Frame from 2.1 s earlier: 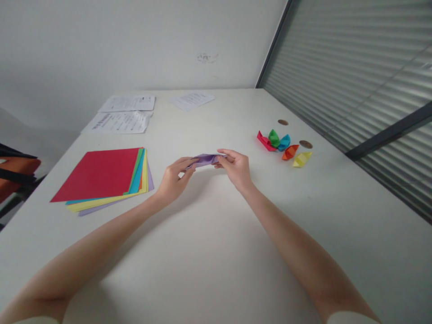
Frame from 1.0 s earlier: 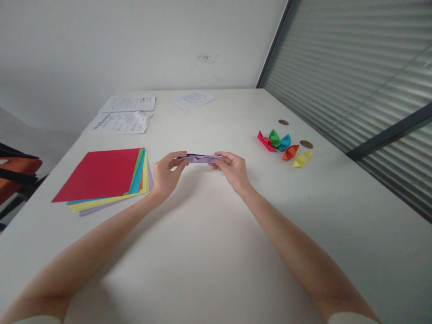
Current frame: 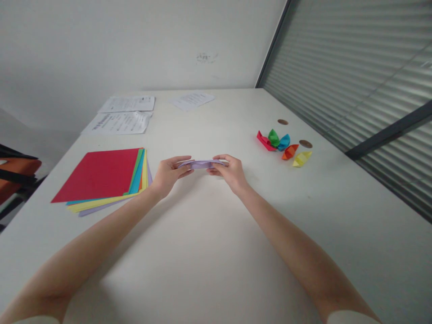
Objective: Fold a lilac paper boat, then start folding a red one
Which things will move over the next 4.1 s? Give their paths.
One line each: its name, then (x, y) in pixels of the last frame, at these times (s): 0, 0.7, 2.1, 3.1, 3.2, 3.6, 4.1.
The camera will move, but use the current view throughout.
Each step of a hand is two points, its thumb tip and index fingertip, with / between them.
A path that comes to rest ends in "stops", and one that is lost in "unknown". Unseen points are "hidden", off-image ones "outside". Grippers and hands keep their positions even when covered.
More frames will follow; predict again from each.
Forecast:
lilac paper boat: (201, 165) (200, 170) (199, 182) (200, 166) stops
left hand: (194, 165)/(192, 158) (197, 169)/(195, 166) (199, 174)/(200, 173) (190, 166)/(192, 162) (190, 167)/(193, 162) (196, 169)/(193, 166) (198, 169)/(194, 167)
right hand: (209, 162)/(213, 159) (204, 170)/(205, 167) (200, 174)/(199, 179) (212, 165)/(209, 162) stops

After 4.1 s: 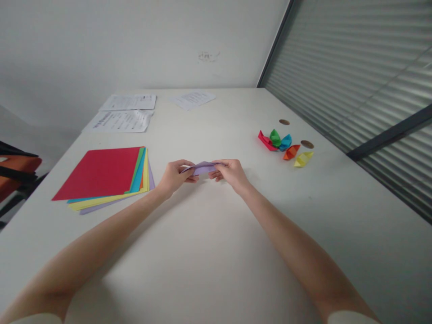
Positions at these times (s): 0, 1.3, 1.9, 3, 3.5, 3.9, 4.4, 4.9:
lilac paper boat: (204, 168) (202, 172) (204, 177) (207, 173) (209, 165) stops
left hand: (200, 169)/(195, 167) (195, 178)/(199, 178) (197, 179)/(197, 179) (199, 174)/(194, 177) (193, 173)/(195, 172) (193, 172)/(194, 170) (198, 174)/(202, 172) (203, 176)/(203, 174)
right hand: (214, 167)/(209, 163) (208, 180)/(205, 177) (210, 176)/(210, 176) (215, 167)/(219, 171) (224, 168)/(224, 170) (221, 167)/(216, 168) (218, 169)/(214, 169) (214, 171)/(214, 171)

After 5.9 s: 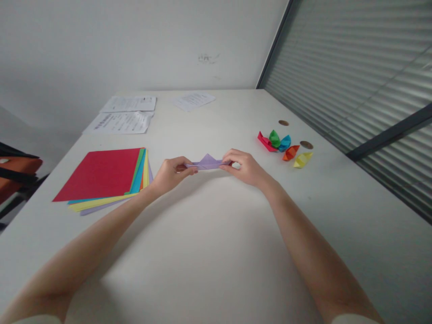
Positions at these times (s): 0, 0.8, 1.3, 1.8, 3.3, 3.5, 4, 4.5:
left hand: (199, 169)/(195, 170) (191, 173)/(192, 171) (190, 171)/(190, 169) (192, 172)/(194, 172) (193, 164)/(187, 148) (193, 163)/(188, 151) (190, 168)/(190, 168) (191, 170)/(196, 168)
right hand: (220, 166)/(221, 168) (226, 163)/(223, 165) (226, 161)/(222, 166) (224, 162)/(220, 164) (221, 162)/(231, 157) (222, 161)/(230, 157) (217, 168)/(218, 167) (216, 167)/(209, 166)

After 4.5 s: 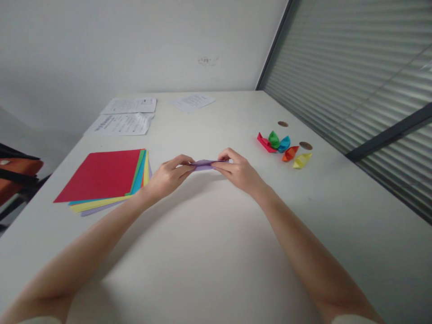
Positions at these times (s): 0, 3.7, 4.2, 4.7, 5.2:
lilac paper boat: (204, 165) (198, 179) (197, 188) (201, 188) (213, 166)
right hand: (216, 168)/(209, 167) (210, 182)/(209, 177) (210, 190)/(209, 185) (215, 190)/(213, 184) (223, 172)/(227, 170)

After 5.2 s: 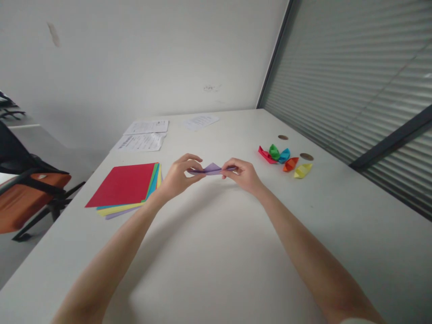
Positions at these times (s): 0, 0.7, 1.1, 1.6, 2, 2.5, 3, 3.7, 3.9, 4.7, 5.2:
lilac paper boat: (213, 169) (212, 169) (213, 164) (213, 163) (211, 165) (214, 161) (213, 164) stops
left hand: (205, 175)/(203, 172) (205, 172)/(199, 162) (210, 170)/(207, 171) (210, 171)/(206, 166) (207, 166)/(207, 168) (201, 167)/(198, 165) (196, 169)/(197, 168) (198, 167)/(193, 167) stops
right hand: (219, 172)/(223, 172) (219, 169)/(221, 163) (223, 163)/(225, 159) (224, 164)/(224, 163) (223, 164)/(223, 163) (228, 163)/(232, 160) (228, 166)/(226, 167) (228, 165)/(231, 164) (226, 168)/(229, 166) (228, 164)/(231, 164) (227, 164)/(230, 163)

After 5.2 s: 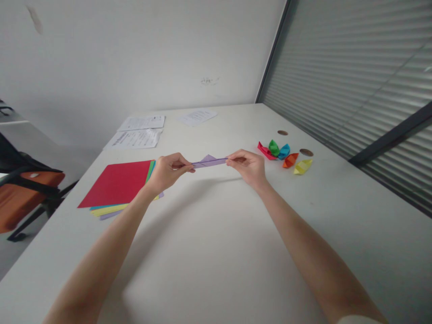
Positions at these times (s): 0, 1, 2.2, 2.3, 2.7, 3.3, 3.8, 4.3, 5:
left hand: (195, 166)/(189, 168) (194, 167)/(188, 168) (194, 168)/(188, 169) (194, 168)/(188, 169) (196, 169)/(190, 170) (195, 168)/(188, 167) (204, 164)/(204, 165) (204, 164)/(207, 165) (201, 162)/(202, 164)
right hand: (225, 162)/(229, 161) (226, 163)/(228, 153) (225, 163)/(228, 159) (224, 165)/(225, 159) (225, 163)/(225, 166) (225, 162)/(227, 171) (221, 162)/(220, 169) (218, 163)/(220, 173) (221, 163)/(222, 172)

